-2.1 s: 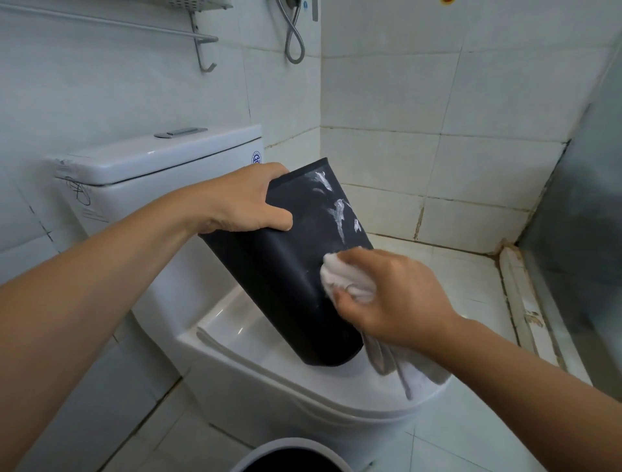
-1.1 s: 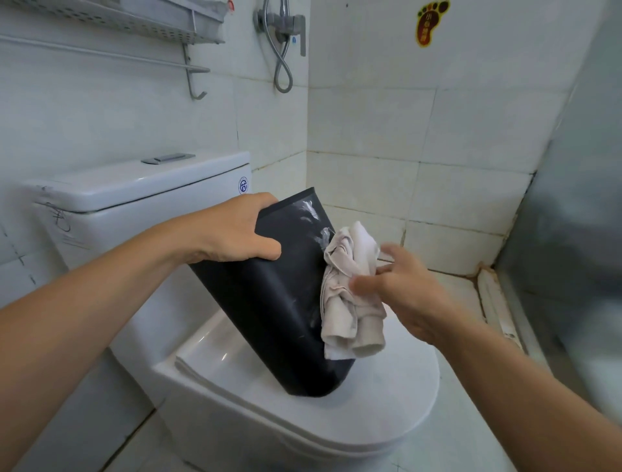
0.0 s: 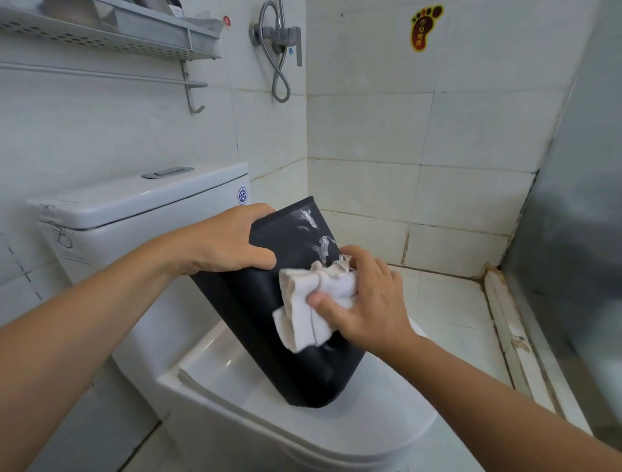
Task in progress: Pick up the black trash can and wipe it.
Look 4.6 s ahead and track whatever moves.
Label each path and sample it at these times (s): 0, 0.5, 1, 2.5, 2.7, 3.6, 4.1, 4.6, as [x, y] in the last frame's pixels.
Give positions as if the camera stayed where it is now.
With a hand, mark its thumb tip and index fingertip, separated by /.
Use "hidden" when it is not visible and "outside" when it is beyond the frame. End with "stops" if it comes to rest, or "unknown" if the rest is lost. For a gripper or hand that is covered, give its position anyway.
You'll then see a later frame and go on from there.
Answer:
white cloth: [316, 302] [298, 285] [306, 280] [315, 328] [329, 303] [305, 308] [348, 350] [342, 330]
right hand: [312, 293]/[337, 252] [292, 309]/[312, 242] [301, 290]/[312, 269] [312, 342]/[320, 312] [324, 311]/[342, 308] [292, 321]/[315, 302] [337, 365]/[356, 343] [331, 340]/[354, 326]

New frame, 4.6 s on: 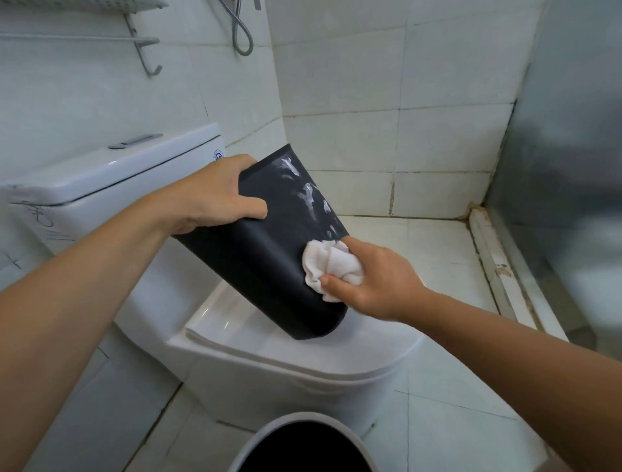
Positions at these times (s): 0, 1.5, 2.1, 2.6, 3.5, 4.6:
black trash can: [270, 243] [271, 243] [278, 246] [286, 252] [301, 251] [304, 253]
white cloth: [331, 268] [346, 270] [313, 205] [319, 201] [330, 159] [335, 144]
left hand: [265, 208]/[269, 186] [258, 208]/[266, 185] [268, 212]/[274, 181] [274, 223]/[273, 180] [302, 229]/[295, 170] [305, 229]/[282, 173]
right hand: [322, 277]/[342, 264] [335, 279]/[353, 268] [298, 205]/[324, 206] [306, 213]/[330, 189] [326, 172]/[346, 173] [322, 153]/[347, 154]

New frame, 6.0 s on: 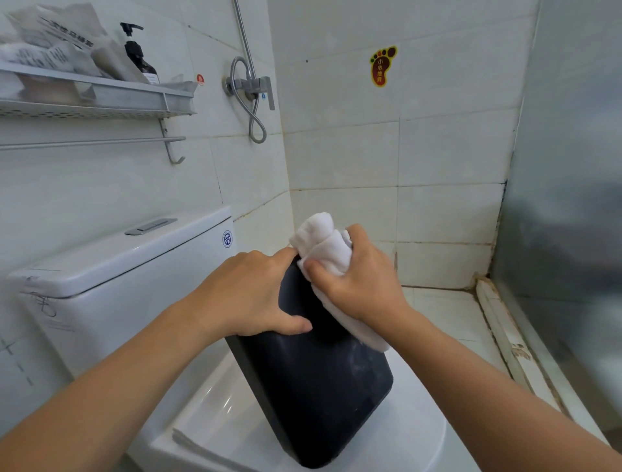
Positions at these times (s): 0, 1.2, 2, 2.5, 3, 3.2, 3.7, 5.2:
black trash can: [311, 354] [307, 349] [312, 354] [313, 351] [308, 348] [292, 342] stops
white cloth: [328, 258] [345, 261] [331, 258] [359, 249] [353, 279] [330, 314] [360, 307] [357, 290]
left hand: [311, 323]/[290, 268] [312, 321]/[293, 260] [312, 321]/[293, 263] [312, 322]/[290, 263] [308, 319]/[292, 257] [293, 313]/[274, 264] [289, 311]/[270, 264] [292, 312]/[265, 270]
right hand: [311, 261]/[343, 253] [329, 259]/[353, 257] [313, 258]/[339, 254] [343, 240]/[364, 244] [337, 275]/[360, 276] [320, 326]/[339, 312] [344, 300]/[364, 305] [349, 285]/[363, 283]

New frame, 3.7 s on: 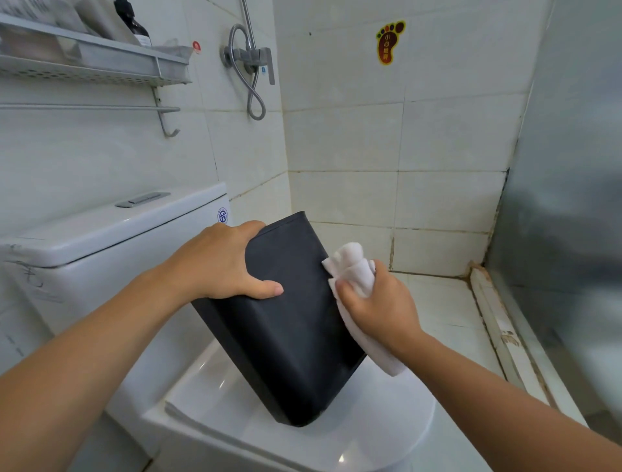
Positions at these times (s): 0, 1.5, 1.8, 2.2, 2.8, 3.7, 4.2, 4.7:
black trash can: [284, 317] [285, 319] [281, 318] [277, 317] [280, 318] [263, 319] [270, 318] [303, 320]
white cloth: [356, 287] [354, 271] [332, 284] [333, 280] [344, 278] [305, 302] [306, 294] [376, 284]
left hand: [284, 289]/[266, 241] [287, 290]/[261, 247] [283, 288]/[259, 250] [284, 289]/[258, 253] [284, 291]/[258, 255] [273, 291]/[251, 257] [277, 291]/[253, 254] [282, 295]/[278, 244]
right hand: [340, 280]/[361, 285] [346, 265]/[360, 264] [324, 295]/[339, 260] [329, 282]/[344, 262] [337, 268]/[353, 258] [298, 313]/[310, 286] [298, 296]/[313, 270] [370, 270]/[375, 278]

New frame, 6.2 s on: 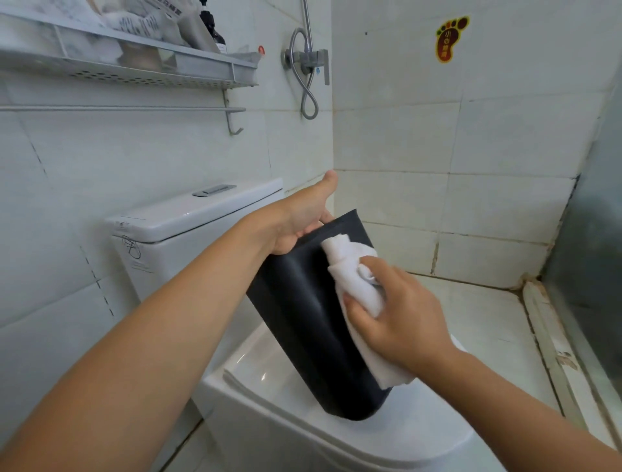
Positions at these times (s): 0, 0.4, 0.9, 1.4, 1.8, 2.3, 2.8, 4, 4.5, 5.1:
black trash can: [321, 313] [327, 314] [331, 314] [338, 318] [352, 298] [340, 304] [349, 304] [357, 316] [371, 327] [347, 318]
white cloth: [358, 290] [303, 290] [396, 285] [372, 266] [428, 269] [436, 268] [422, 269] [419, 289] [417, 257] [424, 307]
left hand: [335, 172]/[340, 239] [333, 169]/[346, 244] [348, 281]/[340, 245] [335, 282]/[346, 239] [324, 275]/[349, 229] [355, 245]/[352, 224] [351, 254]/[363, 225] [359, 246]/[366, 223] [381, 273]/[402, 210] [358, 265]/[356, 221]
right hand: [351, 299]/[359, 270] [310, 318]/[305, 273] [390, 271]/[394, 271] [368, 265]/[374, 237] [419, 251]/[427, 261] [426, 244]/[435, 252] [412, 256]/[415, 235] [414, 297]/[407, 245] [404, 258]/[409, 214] [418, 324]/[407, 277]

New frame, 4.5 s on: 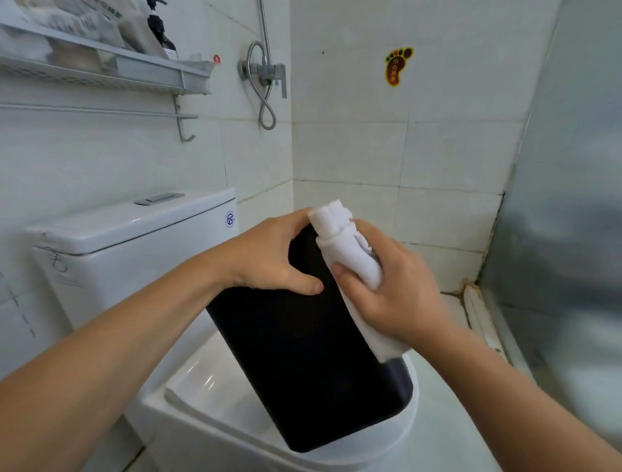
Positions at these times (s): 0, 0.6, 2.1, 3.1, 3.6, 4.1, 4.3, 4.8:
black trash can: [309, 336] [289, 327] [298, 333] [291, 330] [311, 339] [297, 331] stops
white cloth: [352, 268] [360, 314] [364, 291] [375, 323] [355, 252] [384, 319] [352, 265] [371, 315]
left hand: [320, 283]/[339, 223] [300, 276]/[300, 233] [303, 284]/[312, 232] [287, 283]/[299, 231] [313, 293]/[332, 227] [294, 285]/[306, 233] [297, 289]/[309, 236] [287, 223]/[289, 247]
right hand: [340, 269]/[345, 227] [354, 330]/[346, 286] [348, 289]/[347, 271] [358, 321]/[361, 302] [339, 242]/[352, 242] [363, 308]/[368, 302] [336, 257]/[347, 258] [352, 304]/[357, 297]

